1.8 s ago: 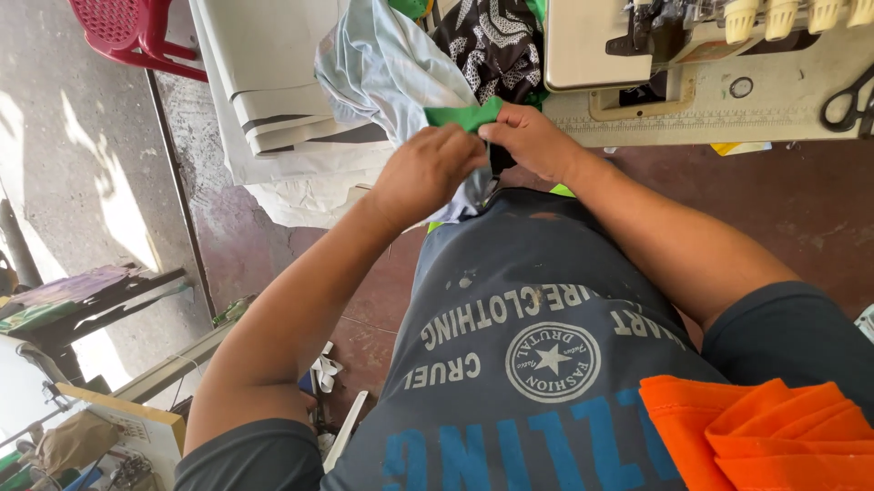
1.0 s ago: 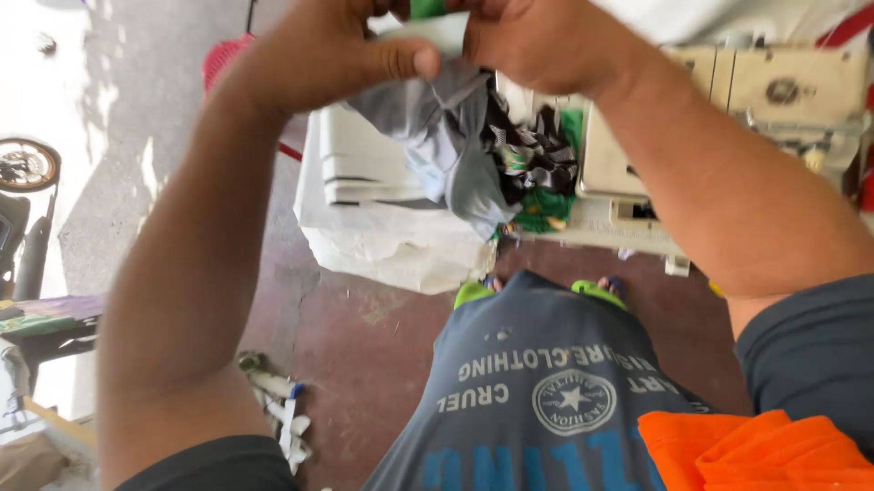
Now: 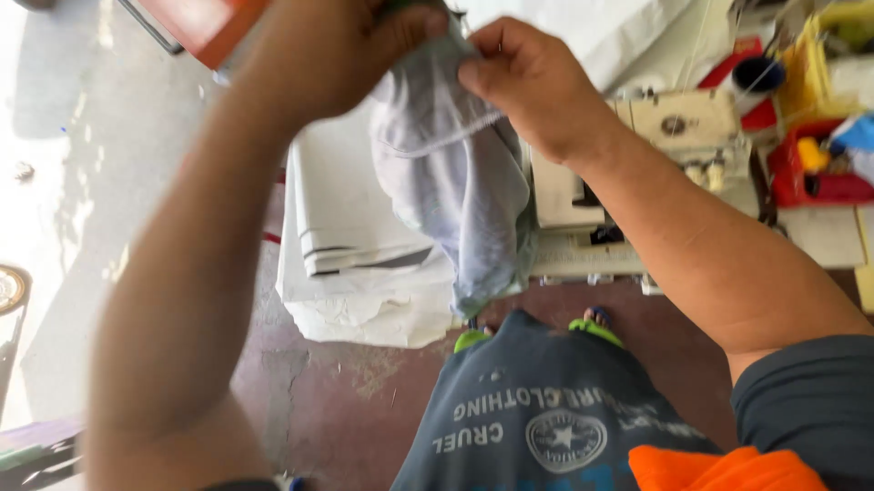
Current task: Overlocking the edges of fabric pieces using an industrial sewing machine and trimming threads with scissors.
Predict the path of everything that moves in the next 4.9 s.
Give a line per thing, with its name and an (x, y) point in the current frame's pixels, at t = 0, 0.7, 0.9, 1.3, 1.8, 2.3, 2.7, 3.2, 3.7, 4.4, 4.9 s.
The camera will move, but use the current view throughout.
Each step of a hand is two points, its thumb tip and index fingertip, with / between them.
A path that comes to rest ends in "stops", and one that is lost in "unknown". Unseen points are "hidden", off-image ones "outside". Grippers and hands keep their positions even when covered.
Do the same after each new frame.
pale inside-out jersey with green trim: (451, 164) (521, 219) (533, 218) (533, 211) (532, 219) (537, 221) (539, 217) (534, 205) (536, 198) (537, 239) (526, 173)
right hand: (464, 69)/(462, 69) (547, 199)/(545, 200) (562, 206)/(560, 206) (566, 211)/(564, 209) (561, 220)/(560, 217) (568, 223)/(569, 218) (566, 227)/(566, 220) (561, 235)/(555, 229) (561, 228)/(553, 226) (578, 203)/(576, 200) unknown

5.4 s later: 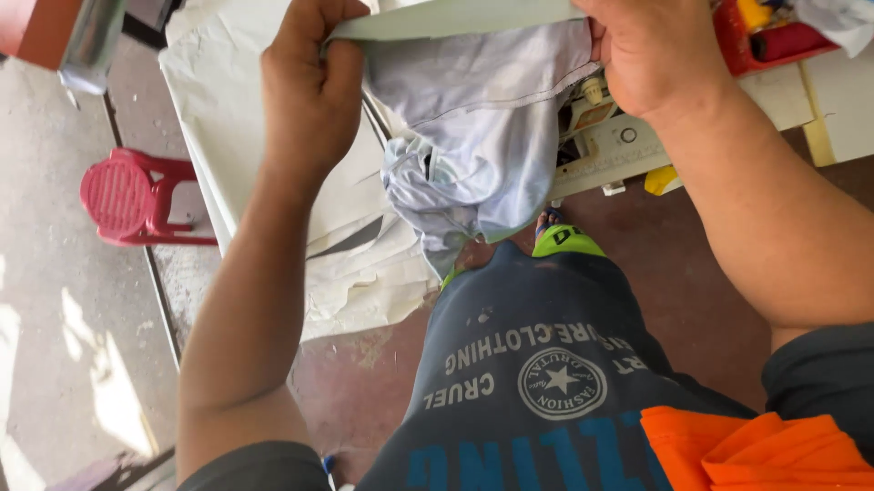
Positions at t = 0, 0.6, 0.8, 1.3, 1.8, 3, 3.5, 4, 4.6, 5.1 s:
pale inside-out jersey with green trim: (471, 123) (490, 130) (488, 143) (467, 164) (487, 141) (437, 133) (482, 125) (485, 132) (501, 130) (506, 126)
left hand: (340, 56)/(366, 33) (431, 128)/(422, 109) (393, 142)/(407, 126) (417, 169)/(419, 164) (515, 180)/(504, 176) (411, 179)/(412, 173) (482, 164)/(473, 162) (495, 170)/(487, 169) (509, 165)/(502, 166) (506, 149)/(498, 152)

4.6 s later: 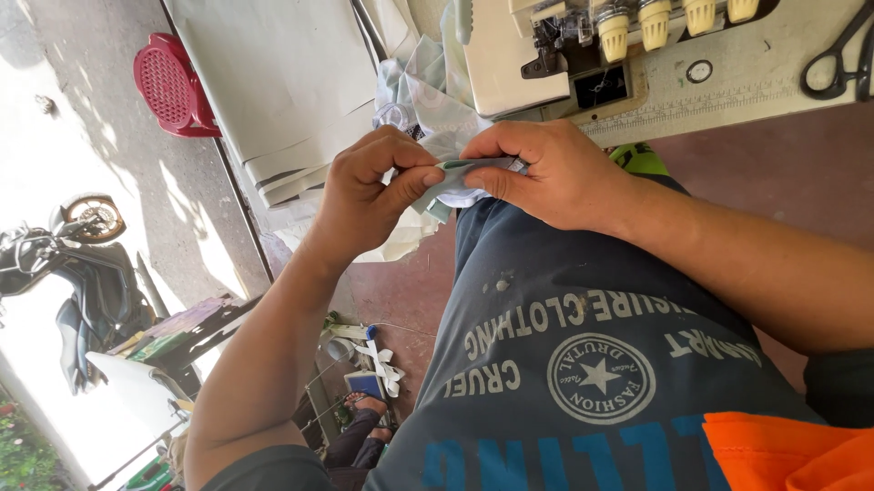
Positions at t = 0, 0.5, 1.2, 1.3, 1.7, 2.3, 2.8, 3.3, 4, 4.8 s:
pale inside-out jersey with green trim: (437, 120) (446, 114) (452, 105) (455, 97) (489, 136) (499, 131) (493, 124) (488, 120) (500, 126) (492, 129)
left hand: (440, 172)/(435, 168) (441, 147)/(436, 146) (464, 133)/(458, 137) (473, 126)/(468, 132) (530, 87)/(519, 97) (540, 78)/(531, 89) (528, 57)/(496, 52) (527, 48)/(512, 45) (529, 60)/(514, 48) (531, 57)/(521, 55)
right hand: (472, 175)/(463, 159) (476, 155)/(467, 153) (493, 133)/(487, 139) (502, 128)/(497, 134) (550, 108)/(555, 105) (567, 101)/(561, 87) (566, 85)/(585, 81) (565, 77)/(583, 81) (565, 138)/(563, 134) (577, 141)/(594, 149)

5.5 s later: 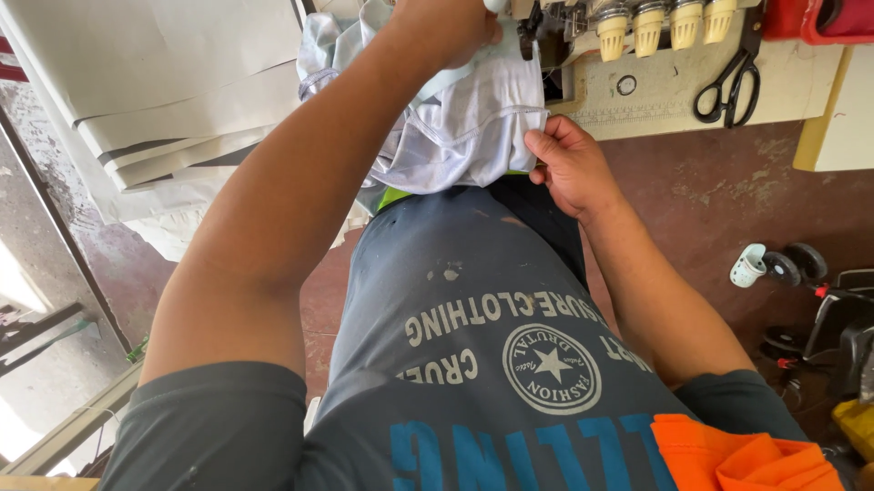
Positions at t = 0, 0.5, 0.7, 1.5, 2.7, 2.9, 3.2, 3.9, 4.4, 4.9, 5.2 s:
pale inside-out jersey with green trim: (444, 116) (436, 121) (426, 94) (445, 146) (457, 144) (462, 152) (453, 157) (460, 163) (429, 122) (433, 111) (437, 111)
left hand: (487, 33)/(482, 31) (492, 61)/(479, 40) (445, 174)/(395, 124) (520, 203)/(503, 183) (484, 188)/(466, 193) (512, 201)/(492, 201) (530, 202)/(511, 205) (500, 109)/(513, 88) (496, 190)/(492, 188) (495, 190)/(476, 213) (516, 195)/(500, 218)
right hand: (529, 133)/(539, 145) (513, 125)/(521, 129) (501, 141)/(506, 141) (527, 174)/(517, 178) (537, 149)/(544, 149) (542, 144)/(541, 141) (542, 159)/(544, 167) (536, 154)/(543, 168) (522, 161)/(539, 171) (527, 159)/(529, 160) (535, 133)/(529, 147)

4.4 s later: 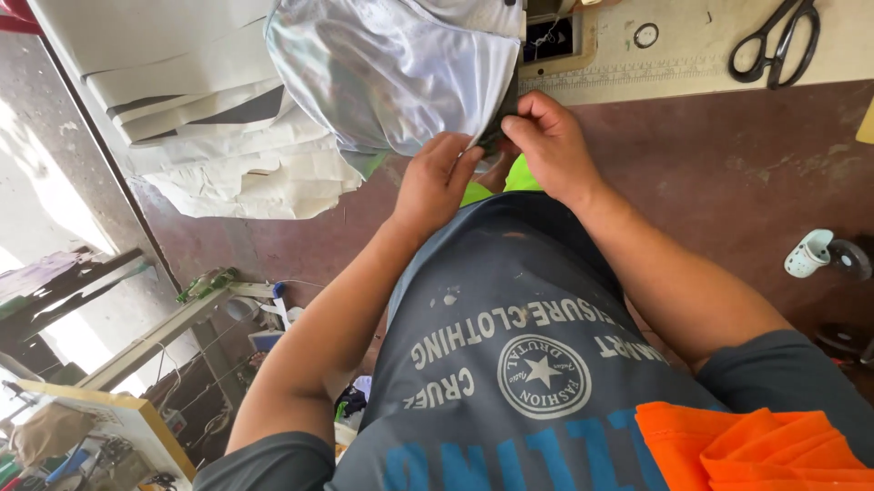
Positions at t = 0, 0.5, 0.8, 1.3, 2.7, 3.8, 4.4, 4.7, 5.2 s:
pale inside-out jersey with green trim: (403, 75) (400, 61) (406, 61) (408, 59) (396, 33) (390, 32) (390, 36) (389, 45) (383, 67)
left hand: (475, 153)/(474, 151) (464, 152)/(446, 177) (490, 158)/(476, 184) (478, 123)/(477, 128) (492, 19)/(501, 25) (491, 22)/(495, 38) (494, 20)/(504, 28) (485, 35)/(514, 32) (484, 50)/(506, 29)
right hand: (507, 121)/(523, 133) (511, 119)/(511, 119) (518, 89)/(513, 105) (515, 89)/(521, 108) (528, 104)/(530, 112) (520, 115)/(530, 121) (522, 121)/(531, 122) (523, 122)/(529, 121) (523, 129)/(528, 129)

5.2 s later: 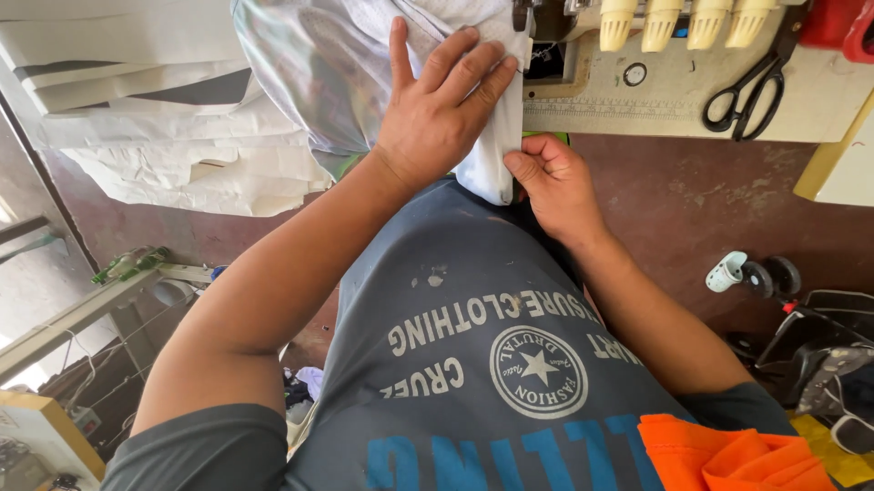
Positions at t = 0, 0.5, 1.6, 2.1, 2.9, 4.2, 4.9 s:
pale inside-out jersey with green trim: (371, 75) (384, 64) (400, 60) (378, 75) (377, 75) (373, 72) (369, 71)
left hand: (485, 76)/(511, 60) (517, 94)/(513, 55) (522, 90)/(516, 56) (520, 100)/(518, 71) (516, 100)/(513, 72) (519, 63)/(521, 42) (518, 55)/(517, 40)
right hand: (510, 156)/(514, 155) (515, 178)/(508, 166) (524, 180)/(524, 176) (522, 179)/(523, 176) (522, 176)/(524, 171) (519, 156)/(525, 152) (521, 147)/(525, 144)

